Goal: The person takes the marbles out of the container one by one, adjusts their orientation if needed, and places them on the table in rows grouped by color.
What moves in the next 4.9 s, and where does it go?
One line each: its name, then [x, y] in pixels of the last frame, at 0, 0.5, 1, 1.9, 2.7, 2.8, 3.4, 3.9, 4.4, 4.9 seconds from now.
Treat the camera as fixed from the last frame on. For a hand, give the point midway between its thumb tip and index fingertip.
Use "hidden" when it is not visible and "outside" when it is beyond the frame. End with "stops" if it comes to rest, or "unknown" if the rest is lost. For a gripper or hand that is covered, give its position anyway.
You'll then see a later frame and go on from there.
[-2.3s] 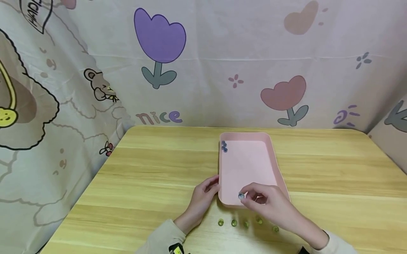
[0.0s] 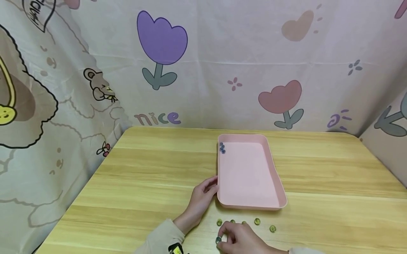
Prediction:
right hand: [214, 246] [214, 246] [214, 246] [218, 246] [229, 234] [230, 232] [234, 202] [237, 185] [239, 179] [247, 169]

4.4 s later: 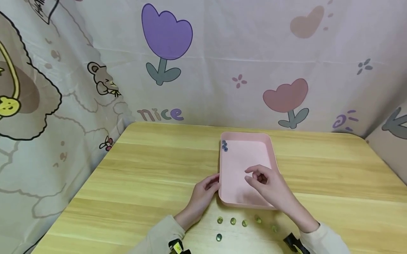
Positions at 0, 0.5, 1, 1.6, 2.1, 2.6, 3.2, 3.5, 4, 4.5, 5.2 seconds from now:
right hand: [242, 177] [249, 168] [247, 156] [237, 142] [229, 140] [226, 141] [223, 148] stops

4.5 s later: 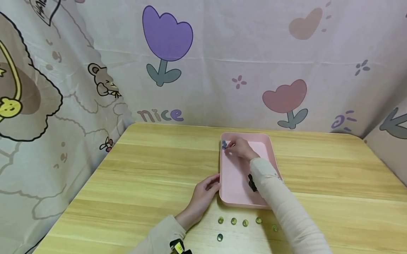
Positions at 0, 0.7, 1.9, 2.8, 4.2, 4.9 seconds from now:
blue glass marble: [226, 150] [228, 148] [233, 144] [239, 157] [244, 173] [246, 196]
right hand: [224, 151] [225, 149] [230, 147] [236, 162] [240, 178] [243, 201]

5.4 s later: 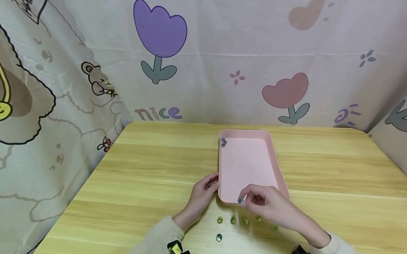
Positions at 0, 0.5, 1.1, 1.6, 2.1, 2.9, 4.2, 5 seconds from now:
blue glass marble: [240, 200] [237, 208] [239, 227] [236, 243] [234, 239] stops
right hand: [239, 206] [233, 215] [237, 234] [234, 249] [228, 248] [227, 247] [236, 251] [245, 200]

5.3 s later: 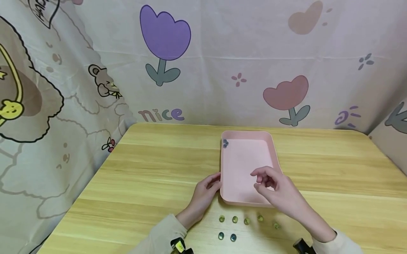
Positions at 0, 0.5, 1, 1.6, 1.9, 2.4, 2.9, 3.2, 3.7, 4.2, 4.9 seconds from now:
right hand: [250, 183] [253, 176] [256, 170] [252, 159] [246, 153] [236, 145] [226, 139] [224, 141] [222, 146] [222, 149] [222, 146]

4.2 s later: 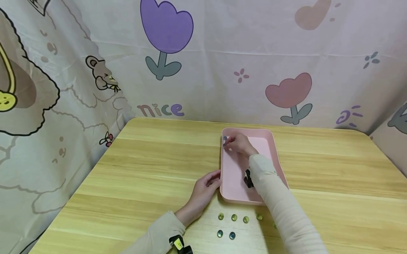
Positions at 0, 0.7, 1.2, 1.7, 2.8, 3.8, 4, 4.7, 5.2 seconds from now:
blue glass marble: [225, 144] [227, 142] [229, 135] [233, 133] [248, 151] [248, 171] [252, 181] [248, 211] [246, 236]
right hand: [222, 147] [223, 143] [224, 134] [228, 134] [244, 155] [244, 177] [247, 186] [245, 216] [245, 242]

